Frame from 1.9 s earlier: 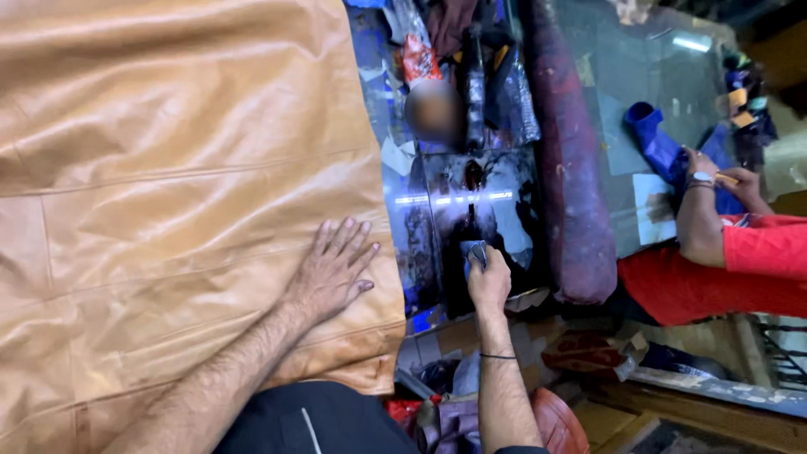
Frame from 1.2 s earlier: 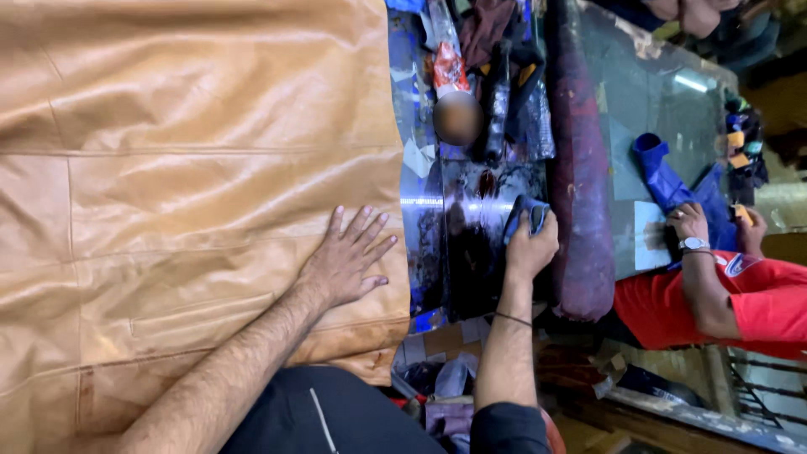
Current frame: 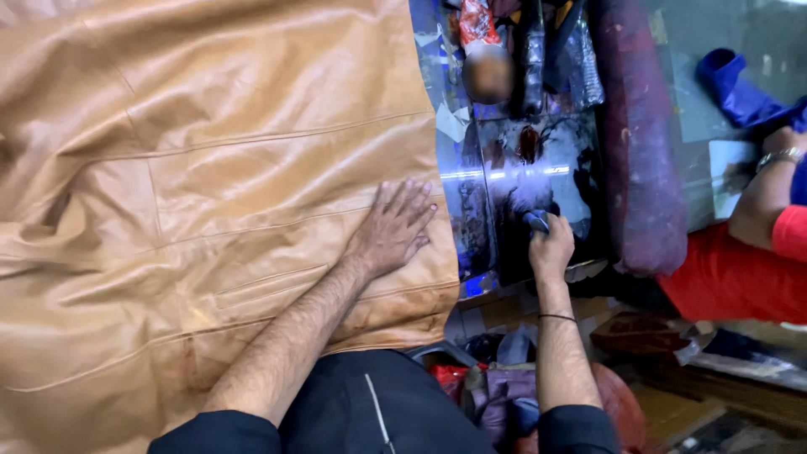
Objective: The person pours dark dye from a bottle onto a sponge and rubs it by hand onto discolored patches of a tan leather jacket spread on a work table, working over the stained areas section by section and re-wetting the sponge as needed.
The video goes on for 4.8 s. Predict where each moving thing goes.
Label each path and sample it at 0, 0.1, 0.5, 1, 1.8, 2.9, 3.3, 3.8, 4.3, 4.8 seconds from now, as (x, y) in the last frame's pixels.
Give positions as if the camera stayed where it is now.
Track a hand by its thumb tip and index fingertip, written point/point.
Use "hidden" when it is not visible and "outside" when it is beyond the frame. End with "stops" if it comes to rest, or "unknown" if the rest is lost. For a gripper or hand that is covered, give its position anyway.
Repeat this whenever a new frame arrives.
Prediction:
blue and black dye sponge: (537, 222) (527, 224) (519, 247) (440, 307) (456, 245) (496, 286) (390, 262) (403, 228) (404, 285) (396, 255)
left hand: (426, 245)/(436, 205) (422, 247)/(441, 215) (426, 279)/(447, 245) (431, 194)/(436, 186) (435, 196)/(434, 194) (400, 194)/(396, 163) (406, 184)/(398, 177) stops
right hand: (542, 219)/(544, 206) (533, 221)/(534, 206) (529, 248)/(534, 231) (454, 327)/(456, 298) (453, 256)/(453, 231) (484, 283)/(498, 273) (416, 279)/(415, 250) (414, 245)/(410, 220) (420, 300)/(416, 277) (420, 272)/(417, 250)

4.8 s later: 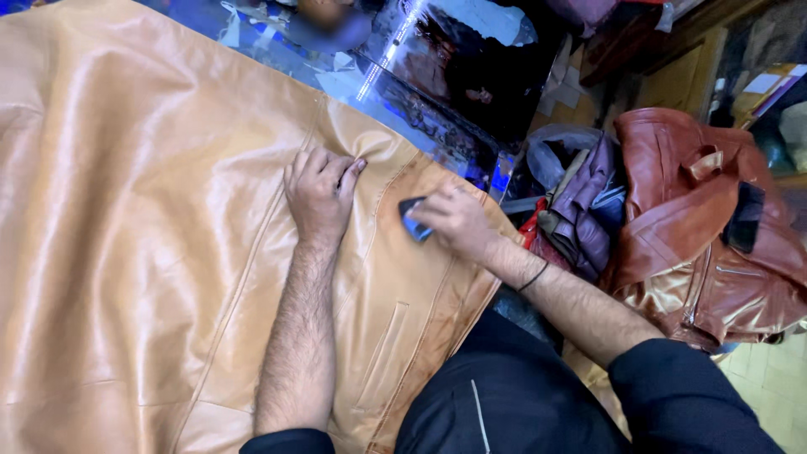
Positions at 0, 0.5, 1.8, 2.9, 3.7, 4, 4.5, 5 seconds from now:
blue and black dye sponge: (415, 218) (468, 226) (454, 233) (414, 165) (483, 216) (525, 144) (491, 44) (417, 4)
left hand: (363, 163)/(352, 164) (365, 165)/(353, 164) (353, 167)/(343, 165) (417, 287)/(377, 258) (410, 285)/(374, 261) (410, 284)/(375, 262) (416, 277)/(381, 253) (413, 271)/(380, 251)
right hand: (445, 209)/(426, 198) (484, 227)/(470, 214) (476, 223)/(460, 214) (435, 149)/(415, 146) (494, 213)/(489, 206) (518, 144)/(522, 129) (486, 45)/(481, 29) (414, 4)/outside

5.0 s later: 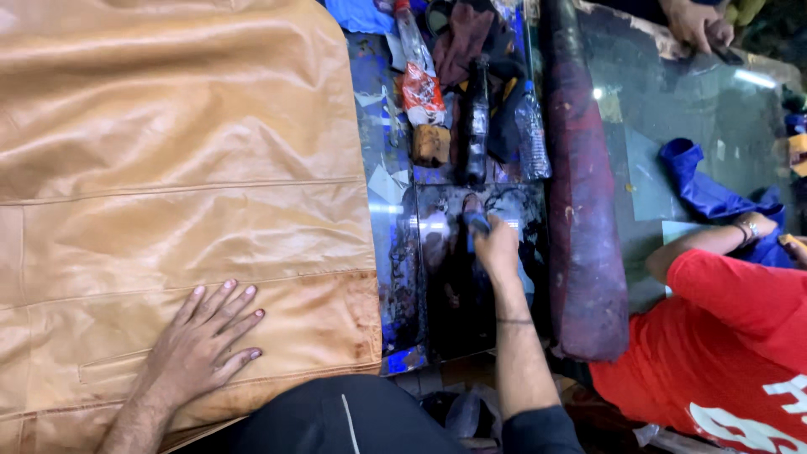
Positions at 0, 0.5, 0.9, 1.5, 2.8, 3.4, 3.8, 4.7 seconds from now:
blue and black dye sponge: (477, 224) (485, 250) (492, 248) (366, 356) (309, 305) (318, 299) (221, 328) (188, 345)
left hand: (258, 351)/(260, 309) (251, 332)/(249, 296) (226, 303)/(231, 275) (263, 243)/(256, 232) (266, 247)/(262, 240) (197, 281)/(186, 249) (179, 255)/(170, 247) (101, 279)/(92, 251)
right hand: (474, 222)/(486, 217) (472, 251)/(489, 238) (486, 243)/(494, 239) (369, 351)/(377, 334) (295, 313)/(301, 298) (314, 317)/(304, 293) (247, 333)/(234, 309) (231, 333)/(211, 316)

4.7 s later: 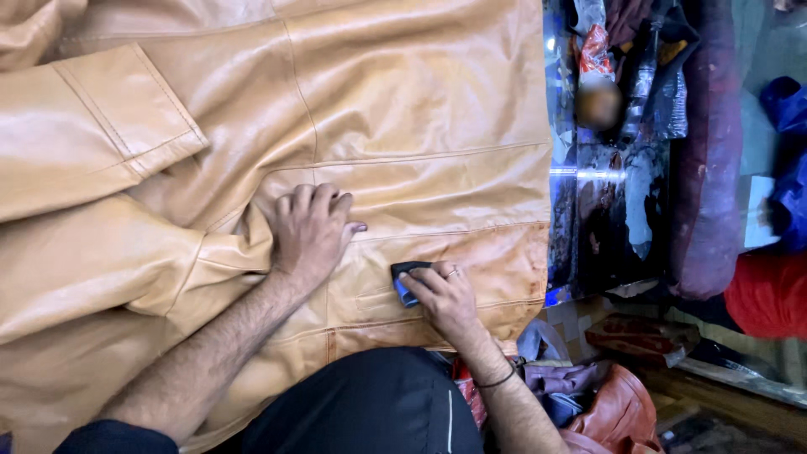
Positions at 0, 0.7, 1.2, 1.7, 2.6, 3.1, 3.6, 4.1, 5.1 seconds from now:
blue and black dye sponge: (409, 282) (358, 247) (375, 255) (465, 294) (441, 264) (430, 264) (378, 278) (419, 264) (348, 245)
left hand: (360, 229)/(350, 205) (361, 211)/(351, 201) (359, 211)/(348, 201) (358, 219)/(352, 210) (342, 217)/(336, 210) (347, 217)/(341, 213) (352, 221)/(341, 217) (349, 218)/(339, 212) (336, 210)/(330, 203)
right hand: (441, 273)/(427, 259) (360, 268)/(344, 249) (385, 268)/(367, 253) (470, 293)/(494, 265) (451, 271)/(454, 252) (440, 281)/(430, 260) (399, 275)/(387, 262) (448, 261)/(432, 248) (358, 264)/(338, 251)

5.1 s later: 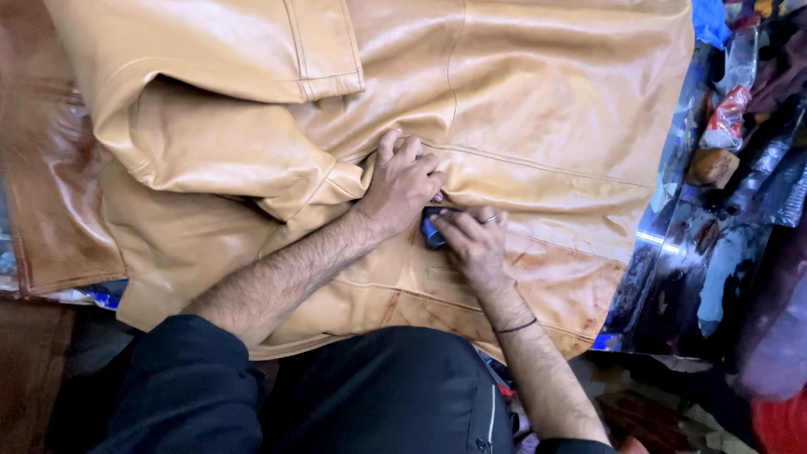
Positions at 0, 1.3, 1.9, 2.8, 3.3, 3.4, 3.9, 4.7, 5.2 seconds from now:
blue and black dye sponge: (435, 227) (409, 295) (502, 319) (502, 306) (485, 327) (519, 324) (524, 327) (581, 334) (528, 331)
left hand: (436, 191)/(432, 182) (439, 192)/(440, 188) (461, 215)/(465, 200) (475, 209)/(472, 207) (474, 210)/(472, 207) (473, 212)/(471, 207) (465, 210)/(462, 209) stops
right hand: (438, 247)/(424, 229) (427, 299)/(413, 283) (518, 334)/(508, 313) (486, 317)/(484, 300) (517, 339)/(513, 327) (524, 337)/(523, 322) (555, 335)/(549, 325) (574, 340)/(569, 328) (542, 341)/(535, 329)

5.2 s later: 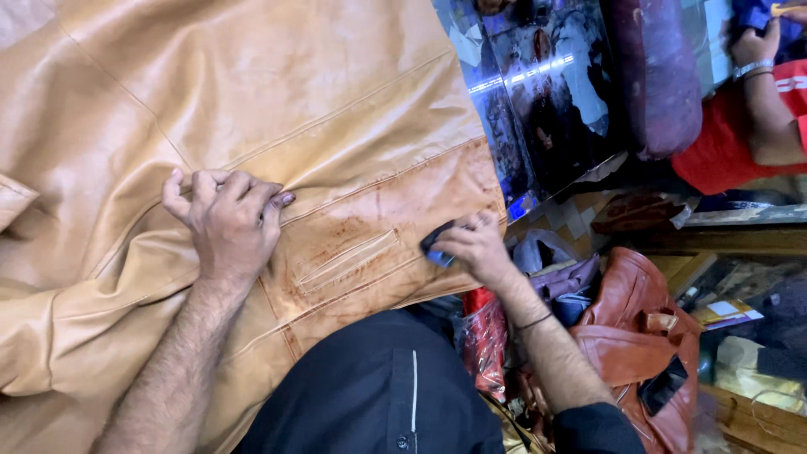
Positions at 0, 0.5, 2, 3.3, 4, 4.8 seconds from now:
blue and black dye sponge: (439, 246) (444, 222) (406, 227) (348, 223) (344, 228) (320, 218)
left hand: (282, 197)/(273, 196) (279, 201)/(275, 191) (331, 291)/(315, 258) (332, 267)/(322, 251) (337, 271)/(330, 259) (332, 272)/(331, 252)
right hand: (456, 246)/(442, 240) (453, 230)/(441, 218) (429, 229)/(406, 218) (361, 209)/(338, 213) (355, 211)/(331, 220) (321, 213)/(314, 208)

